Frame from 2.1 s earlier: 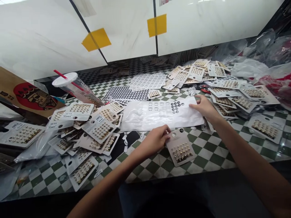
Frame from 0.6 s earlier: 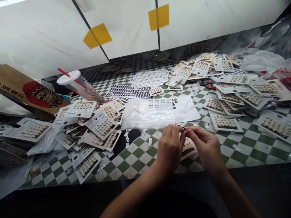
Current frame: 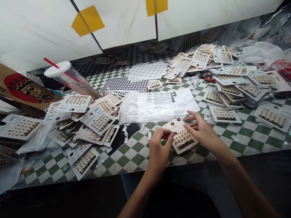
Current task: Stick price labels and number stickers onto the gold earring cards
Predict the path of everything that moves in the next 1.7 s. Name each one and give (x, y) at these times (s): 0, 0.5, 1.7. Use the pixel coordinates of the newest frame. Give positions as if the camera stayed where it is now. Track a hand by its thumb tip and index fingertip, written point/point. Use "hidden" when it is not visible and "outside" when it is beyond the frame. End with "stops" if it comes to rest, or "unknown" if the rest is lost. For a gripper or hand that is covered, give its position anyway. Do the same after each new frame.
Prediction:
gold earring card: (181, 136) (180, 143) (177, 156)
left hand: (172, 134)/(173, 136) (177, 127)/(178, 130) (163, 133)/(172, 123)
right hand: (183, 124)/(184, 113) (179, 136)/(175, 129) (179, 136)/(172, 135)

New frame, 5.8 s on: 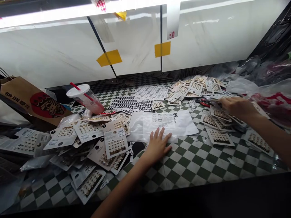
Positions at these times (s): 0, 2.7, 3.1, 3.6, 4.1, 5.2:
gold earring card: (215, 102) (168, 143) stops
gold earring card: hidden (158, 109) (159, 128) (187, 120) (193, 122) (193, 122)
right hand: (222, 103)/(222, 104) (163, 111)/(161, 115) (169, 133)/(161, 134) (186, 109)/(184, 109) (167, 128)/(162, 123) (167, 128)/(163, 124)

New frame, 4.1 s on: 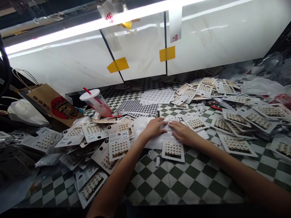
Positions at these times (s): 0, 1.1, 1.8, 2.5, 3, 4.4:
white sheet of price labels: (157, 132) (157, 133) (162, 120) (165, 126) (156, 126) (156, 126)
gold earring card: (196, 123) (196, 123) (196, 123) (196, 123) (196, 123) (177, 128)
left hand: (167, 131)/(168, 122) (165, 130)/(166, 128) (167, 119)/(168, 119) (162, 114)/(161, 116) (176, 126)/(175, 129) (178, 121)/(169, 117)
right hand: (173, 132)/(167, 126) (172, 132)/(168, 128) (186, 122)/(172, 120) (178, 123)/(173, 122) (175, 122)/(178, 128) (175, 129)/(172, 120)

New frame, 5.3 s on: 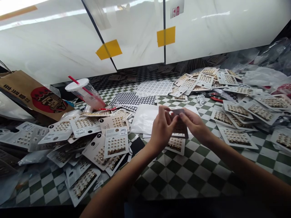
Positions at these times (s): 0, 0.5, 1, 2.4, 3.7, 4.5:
white sheet of round black number stickers: (192, 111) (192, 111) (192, 121) (179, 105) (177, 112) (182, 113)
gold earring card: (178, 124) (191, 129) (188, 156) stops
left hand: (177, 116)/(171, 111) (176, 119)/(177, 123) (186, 142)/(181, 141) unknown
right hand: (178, 114)/(174, 116) (179, 117)/(176, 123) (191, 111)/(192, 104) (201, 99)/(202, 96) (186, 112)/(186, 113) (181, 121)/(180, 125)

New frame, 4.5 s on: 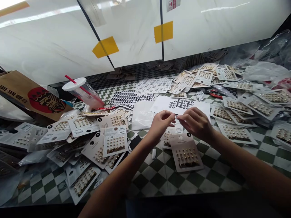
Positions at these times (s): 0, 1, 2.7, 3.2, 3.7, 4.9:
gold earring card: (186, 152) (177, 160) (51, 126) hidden hidden hidden
gold earring card: hidden hidden hidden hidden (191, 142) (40, 122)
left hand: (177, 113)/(175, 118) (177, 144)/(178, 147) (49, 122)/(49, 126) (107, 131)/(114, 126) (170, 148)/(172, 139) (60, 123)/(71, 123)
right hand: (179, 119)/(179, 123) (179, 151)/(176, 144) unknown

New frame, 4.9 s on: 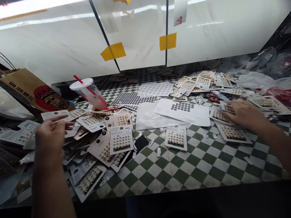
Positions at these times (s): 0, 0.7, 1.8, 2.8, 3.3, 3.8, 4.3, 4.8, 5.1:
white sheet of round black number stickers: (183, 111) (183, 111) (183, 106) (208, 118) stops
white sheet of price labels: (157, 117) (157, 117) (157, 117) (173, 114) (179, 123) (180, 104) stops
gold earring card: (229, 108) (184, 129) (192, 161) (192, 161) (192, 161) (192, 161) (192, 161) (190, 158) (186, 155)
left hand: (71, 119)/(82, 120) (175, 124)/(174, 127) (167, 128)/(164, 113) (187, 128)/(183, 119) (168, 115)/(165, 118) (171, 125)/(172, 127) (174, 123)/(173, 127) (183, 130)/(180, 136) (184, 145)/(184, 150)
right hand: (222, 112)/(223, 103) (191, 154)/(181, 150) (184, 107)/(180, 103) unknown

